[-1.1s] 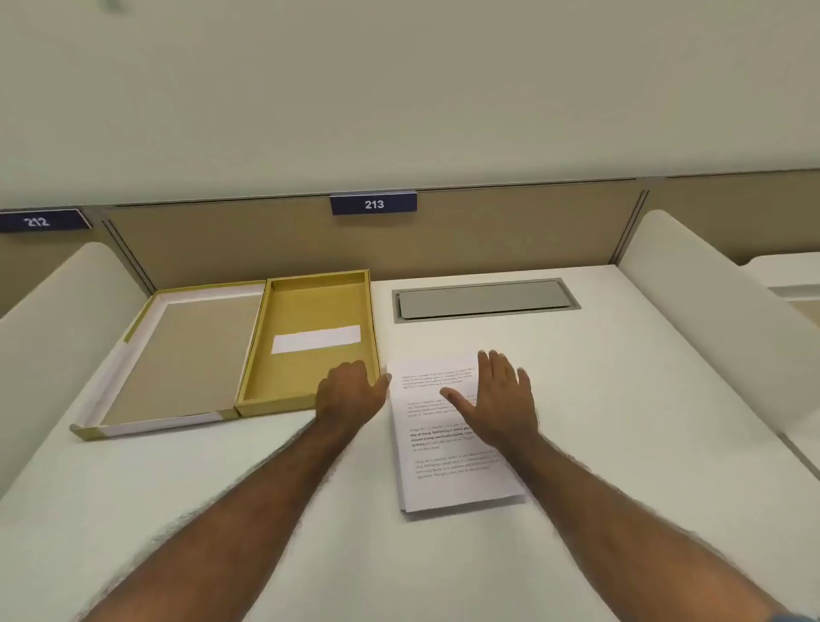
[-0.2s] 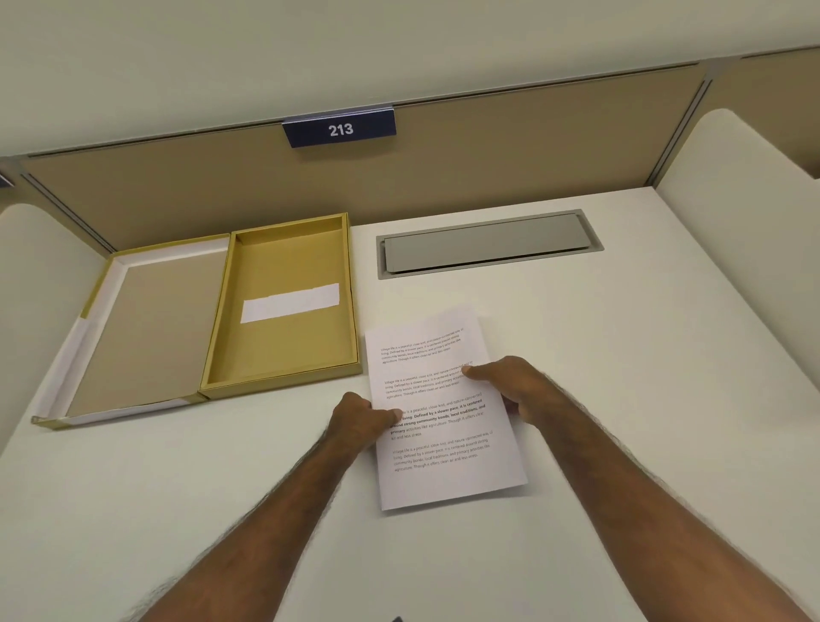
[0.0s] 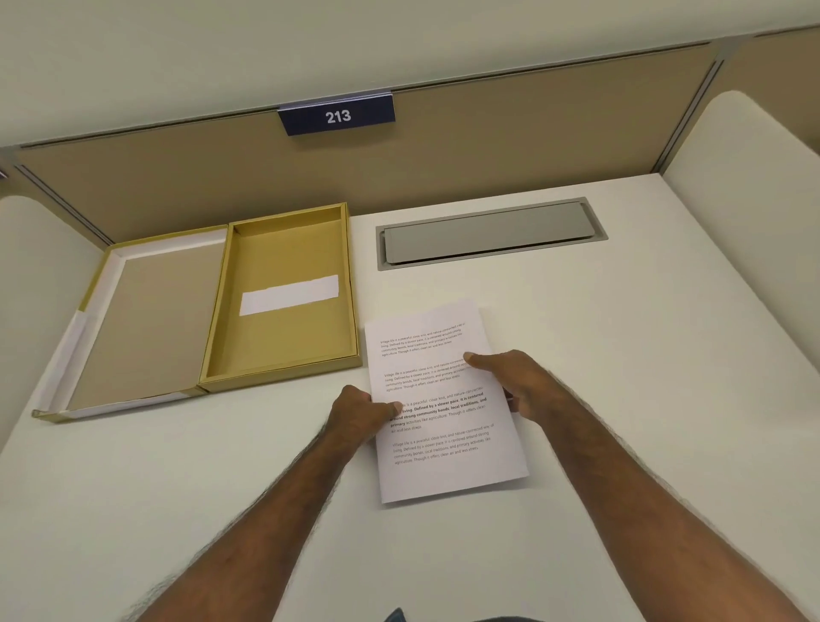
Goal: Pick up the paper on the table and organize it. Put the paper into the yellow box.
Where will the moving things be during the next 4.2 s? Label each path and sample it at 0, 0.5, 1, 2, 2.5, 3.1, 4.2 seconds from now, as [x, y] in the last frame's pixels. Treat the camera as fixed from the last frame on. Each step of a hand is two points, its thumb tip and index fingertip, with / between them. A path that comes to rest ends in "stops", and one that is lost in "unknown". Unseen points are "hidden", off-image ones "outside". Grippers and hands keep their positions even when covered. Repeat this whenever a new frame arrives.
stack of printed white paper: [441, 401] [443, 394] [444, 347] [460, 367] [365, 350] [262, 295] [256, 291]
yellow box base: [286, 298] [286, 298] [286, 298] [286, 298] [286, 298] [286, 298] [263, 292]
left hand: [402, 409]/[376, 418] [402, 380]/[380, 390] [407, 367]/[378, 329] [399, 418]/[404, 384] [323, 427]/[320, 390] [232, 333]/[239, 320] [242, 380]/[239, 369]
right hand: [464, 359]/[467, 368] [473, 380]/[463, 360] [504, 376]/[506, 336] [518, 420]/[506, 390] [436, 403]/[424, 380] [321, 315]/[324, 312] [300, 356]/[312, 359]

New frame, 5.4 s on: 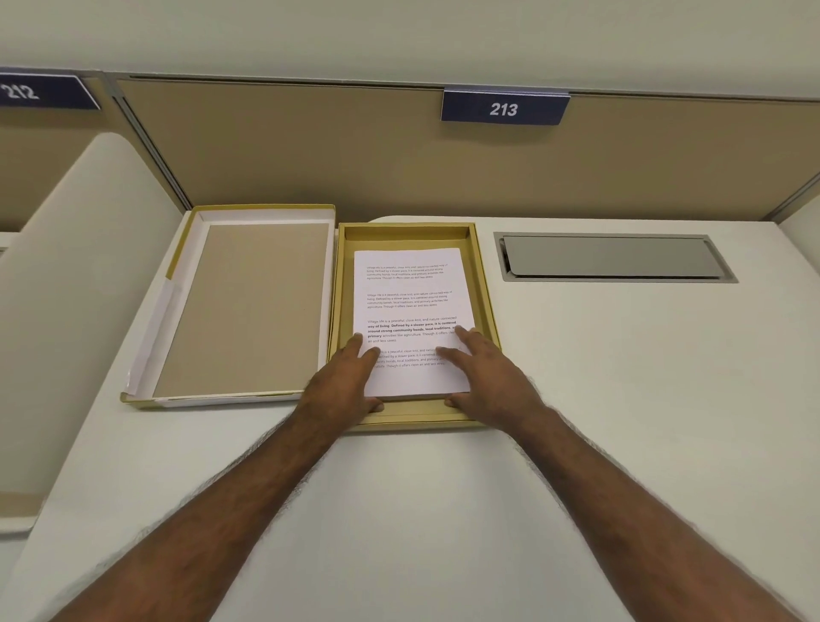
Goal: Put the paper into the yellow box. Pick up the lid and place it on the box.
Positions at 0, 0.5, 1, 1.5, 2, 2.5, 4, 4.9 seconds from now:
yellow box lid: [246, 303] [246, 303] [246, 303] [246, 303] [246, 303] [249, 299] [390, 295] [415, 318]
left hand: [383, 403]/[374, 341] [393, 404]/[371, 334] [408, 361]/[369, 322] [402, 387]/[366, 343] [362, 372]/[334, 334] [219, 422]/[212, 428] [361, 403]/[331, 351] [319, 406]/[319, 396]
right hand: [443, 397]/[441, 341] [432, 401]/[449, 330] [417, 358]/[460, 308] [420, 389]/[456, 323] [412, 395]/[444, 323] [261, 400]/[251, 376] [454, 310]/[443, 302] [499, 366]/[503, 366]

